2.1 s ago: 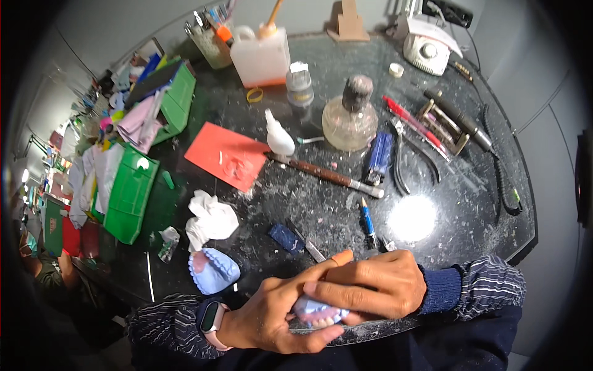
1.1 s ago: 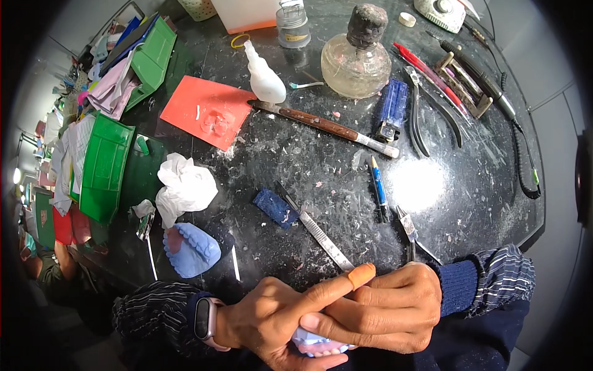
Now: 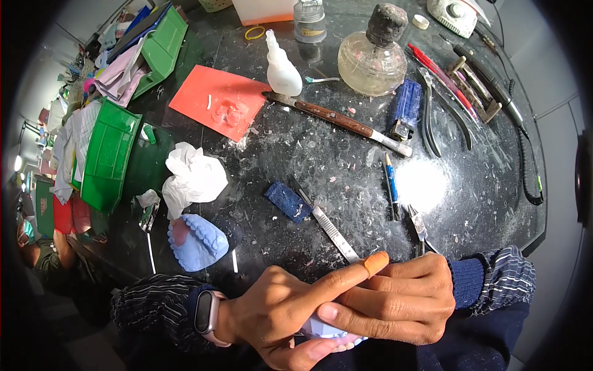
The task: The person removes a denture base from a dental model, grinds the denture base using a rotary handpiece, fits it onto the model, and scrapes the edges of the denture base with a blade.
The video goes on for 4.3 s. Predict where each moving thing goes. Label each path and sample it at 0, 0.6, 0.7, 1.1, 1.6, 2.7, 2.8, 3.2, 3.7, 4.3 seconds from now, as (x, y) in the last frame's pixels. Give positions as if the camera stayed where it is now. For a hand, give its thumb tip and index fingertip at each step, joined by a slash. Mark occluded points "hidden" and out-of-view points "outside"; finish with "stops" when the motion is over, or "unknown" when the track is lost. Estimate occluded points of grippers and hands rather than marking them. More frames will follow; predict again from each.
blue U-shaped dental model: (329, 330) (333, 329) (331, 329) (331, 329) (334, 329) (338, 332) (338, 332) (336, 325) (334, 324) (334, 304)
pink denture base with teeth: (337, 343) (338, 341) (337, 341) (337, 341) (339, 341) hidden hidden hidden (341, 347) (338, 324)
left hand: (324, 346)/(362, 284) (336, 341)/(376, 258) (336, 343)/(379, 258) (326, 346)/(379, 259) (343, 348)/(372, 254) (361, 351)/(342, 348) (352, 354)/(339, 349) (352, 333)/(346, 335) (347, 345)/(344, 283) (347, 335)/(338, 268)
right hand: (356, 305)/(326, 307) (357, 306)/(328, 303) (355, 306)/(328, 305) (351, 302)/(327, 306) (354, 307)/(333, 306) (355, 323)/(353, 314) (352, 323)/(352, 315) (355, 313)/(357, 309) (362, 298)/(358, 281) (353, 300)/(360, 269)

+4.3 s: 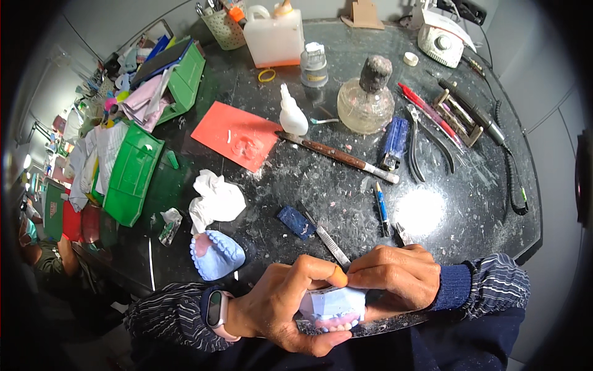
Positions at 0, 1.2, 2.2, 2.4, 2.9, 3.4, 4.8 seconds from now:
blue U-shaped dental model: (334, 305) (343, 265) (343, 267) (348, 272) (349, 283) (317, 256) (319, 239)
pink denture base with teeth: (337, 323) (364, 274) (367, 269) (374, 260) (389, 238) (385, 236) (284, 240)
left hand: (346, 334)/(336, 274) (353, 289)/(345, 217) (348, 286)/(352, 219) (343, 290)/(357, 233) (344, 311)/(345, 241) (331, 273)/(316, 202) (283, 252)/(222, 172)
right hand: (350, 303)/(355, 275) (351, 306)/(351, 270) (368, 281)/(376, 235) (367, 284)/(373, 241) (399, 251)/(400, 223) (376, 255)/(389, 218) (423, 242)/(424, 232)

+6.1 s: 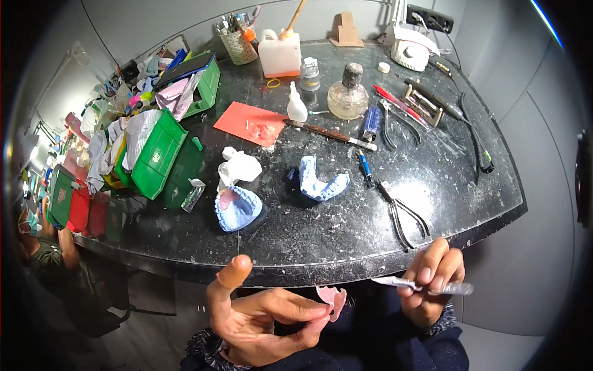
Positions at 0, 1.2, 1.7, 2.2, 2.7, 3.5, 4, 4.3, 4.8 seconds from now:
pink denture base with teeth: (332, 301) (332, 317) (328, 301) (332, 308) (332, 309) (333, 314) (332, 315) (323, 307) (323, 307)
metal scalpel: (423, 286) (386, 306) (384, 326) (383, 332) (389, 333) (395, 333) (393, 335) (361, 340) (363, 339)
left hand: (320, 314)/(236, 247) (323, 329)/(322, 251) (313, 322)/(301, 240) (318, 333)/(304, 244) (319, 332)/(292, 243) (320, 336)/(276, 241) (315, 338)/(277, 242) (292, 330)/(282, 245) (303, 340)/(301, 270)
right hand: (409, 298)/(435, 281) (359, 320)/(350, 305) (356, 349)/(354, 337) (349, 350)/(348, 334) (352, 354)/(351, 336) (360, 355)/(360, 337) (354, 352)/(357, 337) (339, 334)/(329, 341) (333, 333)/(331, 335)

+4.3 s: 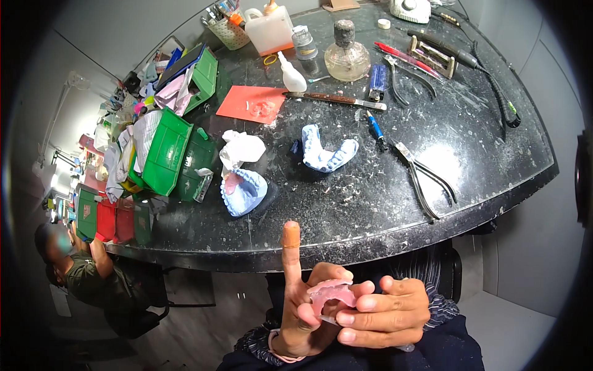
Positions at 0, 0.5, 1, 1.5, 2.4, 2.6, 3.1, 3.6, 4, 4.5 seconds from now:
pink denture base with teeth: (332, 293) (331, 292) (330, 289) (326, 291) (329, 310) (329, 310) (333, 315) (332, 327) (325, 322) (316, 324)
metal scalpel: (369, 333) (370, 332) (375, 329) (385, 324) (388, 320) (379, 337) (380, 340) (388, 347) (383, 344) (414, 303)
left hand: (290, 320)/(287, 225) (306, 331)/(306, 252) (326, 326)/(316, 269) (343, 322)/(314, 279) (351, 335)/(319, 311) (349, 331)/(318, 306) (337, 315)/(323, 322) (345, 330)/(321, 338) (343, 342)/(311, 319) (303, 363)/(308, 305)
right hand: (351, 323)/(339, 331) (345, 322)/(340, 325) (346, 312)/(344, 314) (348, 331)/(349, 322) (356, 319)/(363, 316) (352, 340)/(356, 335) (347, 342)/(353, 338) (356, 344)/(362, 346) (346, 346)/(352, 339) (376, 316)/(384, 307)

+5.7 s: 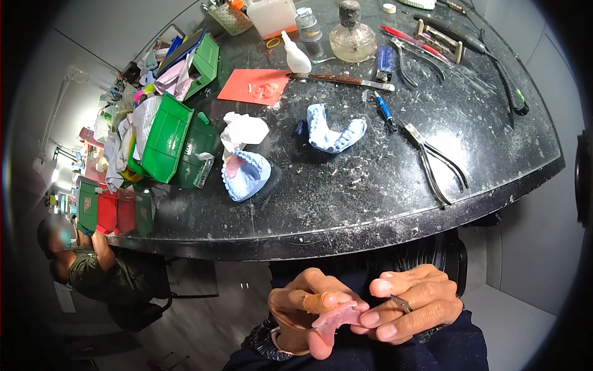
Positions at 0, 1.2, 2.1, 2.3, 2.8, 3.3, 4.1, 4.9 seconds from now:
pink denture base with teeth: (338, 316) (338, 323) (343, 321) (344, 322) (348, 333) (352, 340) (342, 343) (362, 346)
metal scalpel: (404, 306) (403, 308) (392, 324) (402, 315) (392, 341) (395, 348) (418, 336) (419, 325)
left hand: (306, 353)/(323, 306) (304, 355)/(313, 314) (358, 346)/(321, 322) (365, 346)/(325, 327) (362, 353)/(330, 336) (372, 365)/(327, 346) (366, 358)/(333, 354) (377, 365)/(346, 330)
right hand: (364, 330)/(376, 322) (348, 336)/(372, 331) (374, 330)/(373, 331) (381, 326)/(381, 325) (377, 340)/(375, 347) (374, 347)/(382, 352) (370, 353)/(399, 343) (371, 353)/(405, 339)

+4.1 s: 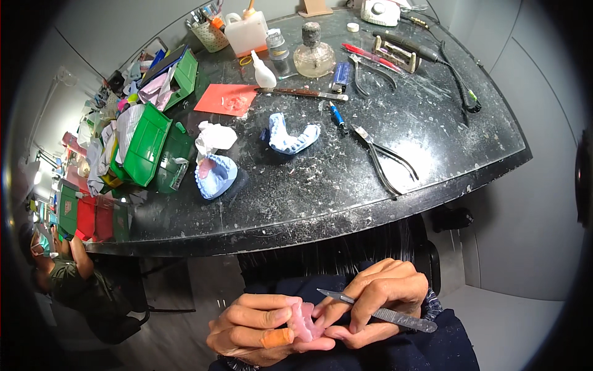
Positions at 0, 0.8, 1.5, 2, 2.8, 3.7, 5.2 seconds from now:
pink denture base with teeth: (304, 321) (324, 323) (324, 327) (314, 311) (317, 322) (299, 320) (296, 307)
metal scalpel: (380, 313) (378, 301) (370, 303) (362, 311) (383, 305) (403, 317) (376, 312)
left hand: (333, 340)/(296, 330) (344, 346)/(303, 301) (335, 336)/(312, 311) (330, 316)/(306, 290) (320, 321)/(304, 320) (322, 319)/(295, 322) (310, 307)/(301, 307)
right hand: (333, 331)/(360, 319) (334, 332)/(366, 315) (337, 331)/(357, 317) (326, 328)/(341, 315) (332, 329)/(364, 311) (387, 333)/(360, 302) (341, 317)/(369, 306)

